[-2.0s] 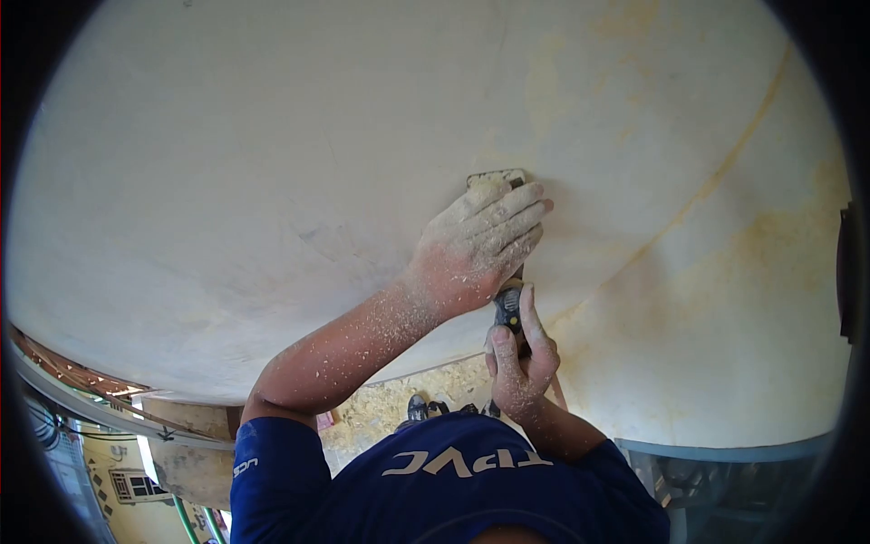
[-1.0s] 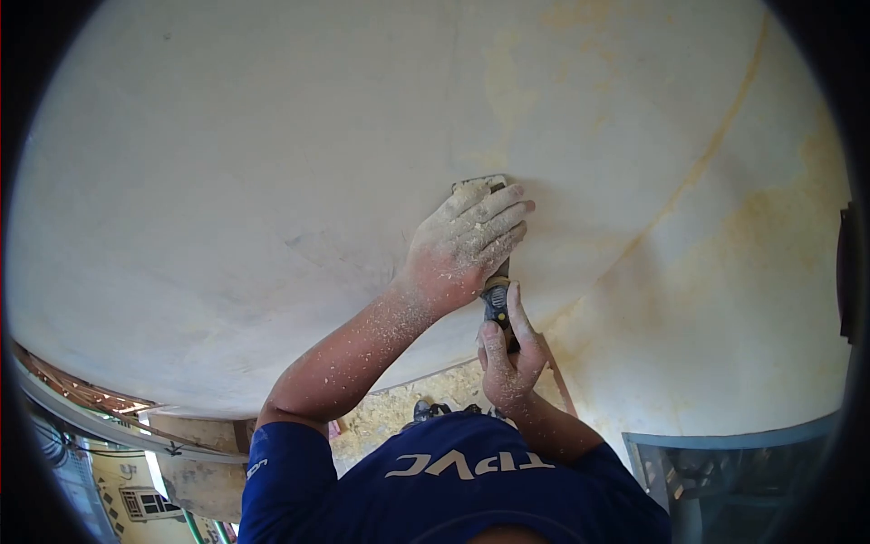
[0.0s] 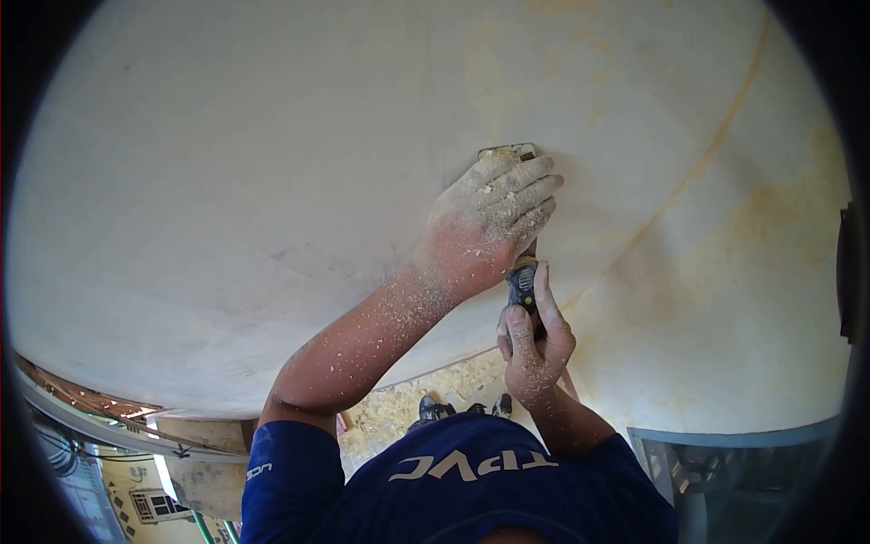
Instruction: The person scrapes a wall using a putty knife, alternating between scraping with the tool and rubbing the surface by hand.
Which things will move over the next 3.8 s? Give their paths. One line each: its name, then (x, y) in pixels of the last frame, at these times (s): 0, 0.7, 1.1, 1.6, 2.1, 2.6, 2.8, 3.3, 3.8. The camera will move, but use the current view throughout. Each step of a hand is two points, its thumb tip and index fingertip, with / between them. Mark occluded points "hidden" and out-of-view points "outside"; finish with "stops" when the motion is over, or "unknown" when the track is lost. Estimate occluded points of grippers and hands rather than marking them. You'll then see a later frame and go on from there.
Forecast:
putty knife with dark handle: (523, 254) (525, 264) (529, 249) (524, 221) (529, 182) (540, 173) (538, 206) (539, 194) (564, 177)
left hand: (531, 228)/(543, 210) (535, 237)/(547, 215) (536, 211)/(550, 189) (521, 190)/(531, 166) (528, 136)/(541, 111) (537, 133)/(551, 113) (540, 156)/(551, 135) (537, 146)/(550, 129) (565, 128)/(577, 105)
right hand: (511, 312)/(534, 267) (517, 319)/(541, 269) (520, 302)/(546, 248) (519, 284)/(544, 227) (523, 249)/(551, 188) (538, 244)/(562, 184) (531, 275)/(557, 209) (532, 262)/(560, 201) (553, 244)/(579, 191)

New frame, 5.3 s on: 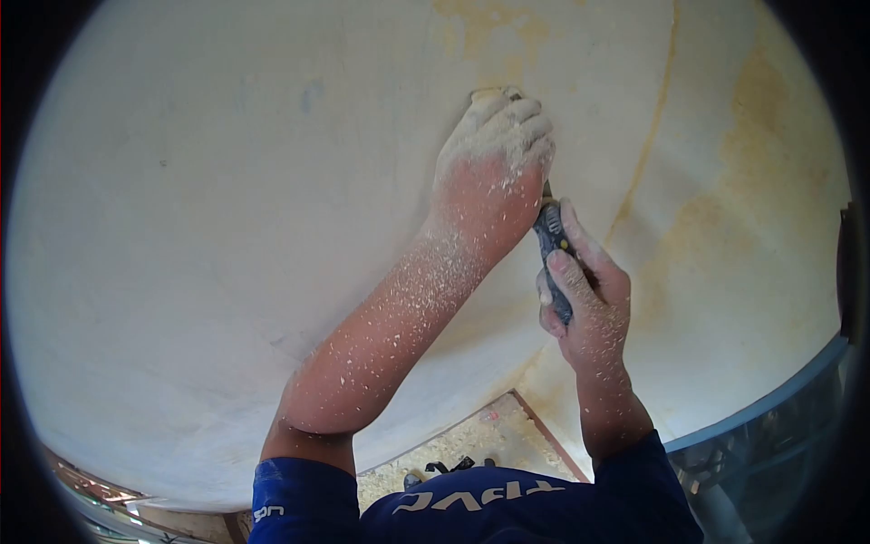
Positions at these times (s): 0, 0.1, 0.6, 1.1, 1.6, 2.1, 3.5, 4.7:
putty knife with dark handle: (545, 199) (527, 268) (512, 361) (485, 316) (519, 258) (504, 296) (543, 253) (590, 205)
left hand: (539, 161)/(543, 148) (524, 236)/(532, 223) (454, 409)/(474, 398) (360, 516)/(355, 516) (380, 520)/(377, 523) (374, 518)/(369, 516) (371, 516)/(368, 511) (380, 513)/(376, 512)
right hand: (553, 258)/(559, 209) (530, 317)/(537, 272) (496, 381)/(500, 372) (477, 337)/(481, 302) (507, 284)/(517, 246) (497, 313)/(505, 274) (534, 275)/(538, 240) (578, 214)/(585, 185)

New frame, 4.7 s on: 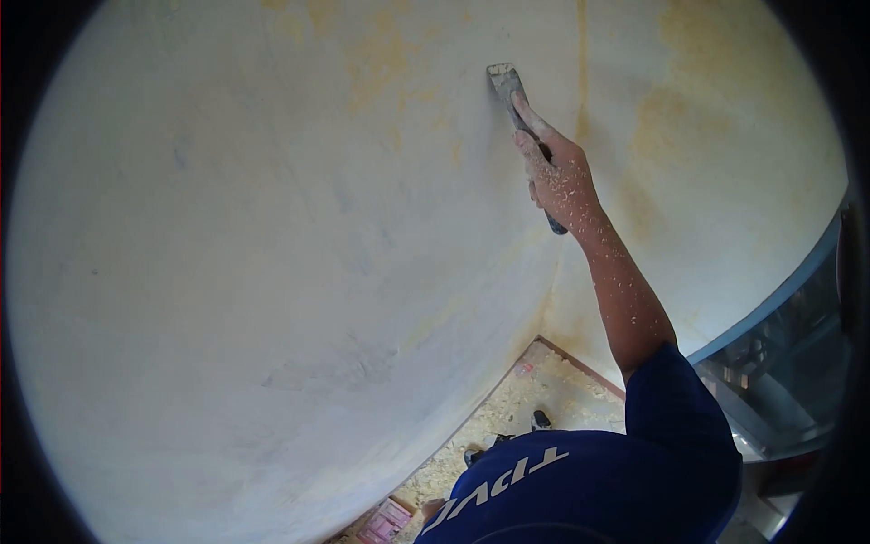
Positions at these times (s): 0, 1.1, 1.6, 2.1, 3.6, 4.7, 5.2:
putty knife with dark handle: (527, 133) (508, 232) (491, 209) (520, 292) (536, 203) (516, 294) (508, 276)
left hand: (447, 501)/(443, 501) (441, 501)/(436, 496) (442, 502)/(437, 497) (431, 500)/(427, 496) (470, 509)/(466, 504) (464, 504)/(460, 506) (451, 497)/(445, 493)
right hand: (517, 148)/(515, 114) (503, 244)/(504, 210) (490, 224)/(485, 186) (514, 289)/(519, 265) (533, 218)/(531, 187) (512, 301)/(512, 274) (505, 290)/(508, 262)

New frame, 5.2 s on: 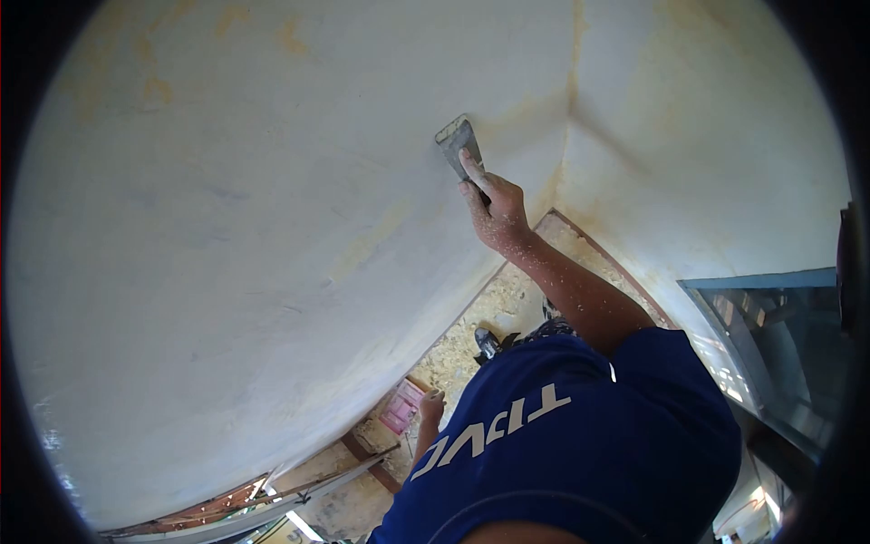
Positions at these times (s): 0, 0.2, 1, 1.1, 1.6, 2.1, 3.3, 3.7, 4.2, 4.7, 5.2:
putty knife with dark handle: (470, 169) (493, 168) (521, 151) (518, 176) (515, 219) (443, 307) (386, 291) (392, 292) (395, 284) (389, 286) (387, 287)
left hand: (446, 394)/(441, 388) (444, 396)/(440, 394) (434, 366)/(431, 363) (439, 368)/(436, 366) (457, 394)/(455, 393) (422, 303)/(433, 295) (353, 284)/(381, 284) (360, 282)/(390, 284) (365, 278)/(395, 279) (354, 275)/(388, 278) (352, 277)/(387, 278)
right hand: (468, 186)/(466, 151) (484, 159)/(493, 125) (518, 138)/(518, 109) (511, 167)/(513, 138) (506, 219)/(512, 216) (441, 313)/(445, 308) (401, 310)/(407, 315) (406, 309)/(409, 316) (409, 302)/(413, 312) (406, 302)/(410, 315) (406, 312)/(411, 317)

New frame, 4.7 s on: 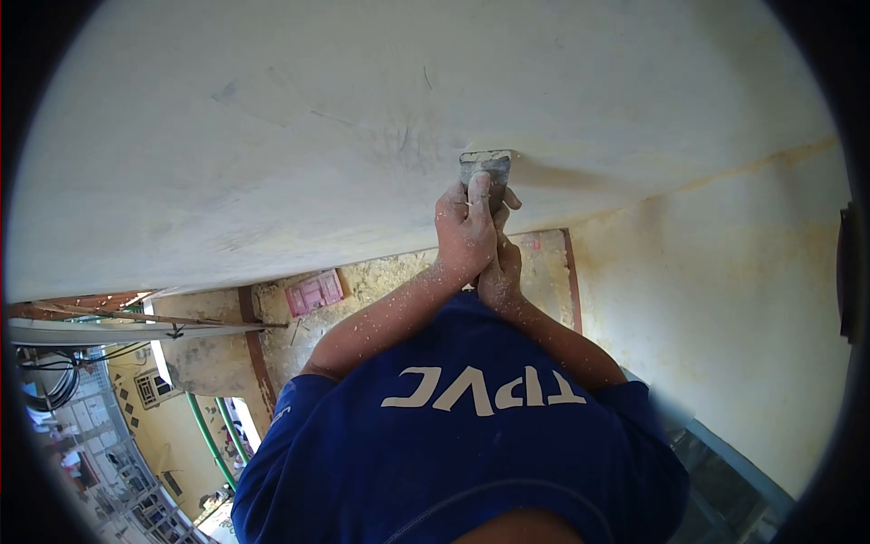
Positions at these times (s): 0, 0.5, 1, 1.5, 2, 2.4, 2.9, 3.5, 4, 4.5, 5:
left hand: (480, 168)/(504, 198) (482, 169)/(506, 199) (481, 167)/(506, 191) (482, 165)/(507, 189) (486, 162)/(508, 188) (487, 158)/(511, 188) (490, 165)/(511, 198) (495, 160)/(514, 186) (493, 173)/(511, 202) (494, 174)/(512, 203) (496, 163)/(518, 199)

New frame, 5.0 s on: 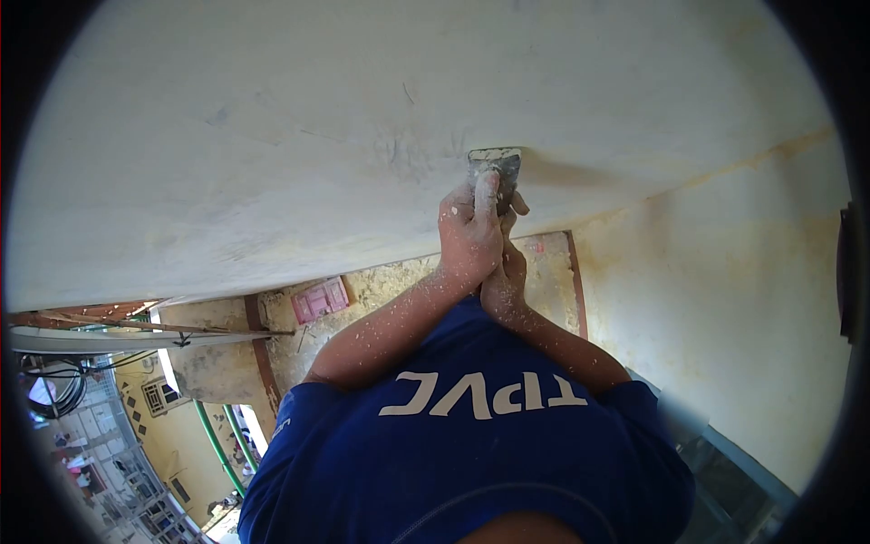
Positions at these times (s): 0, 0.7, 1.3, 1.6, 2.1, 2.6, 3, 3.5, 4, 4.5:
putty knife with dark handle: (496, 207) (495, 213) (495, 194) (499, 193) (496, 201) (501, 195) (496, 212) (497, 184) (478, 196) (483, 193)
left hand: (488, 170)/(512, 205) (485, 170)/(514, 203) (490, 161)/(515, 188) (488, 158)/(513, 191) (486, 169)/(512, 197) (494, 161)/(517, 189) (492, 172)/(516, 203) (488, 147)/(517, 169) (469, 151)/(500, 177) (478, 148)/(507, 178)
right hand: (488, 235)/(470, 239) (491, 235)/(473, 247) (491, 225)/(472, 225) (492, 228)/(470, 226) (490, 235)/(470, 246) (494, 228)/(472, 236) (493, 240)/(470, 244) (492, 225)/(467, 228) (478, 222)/(459, 233) (480, 217)/(459, 231)

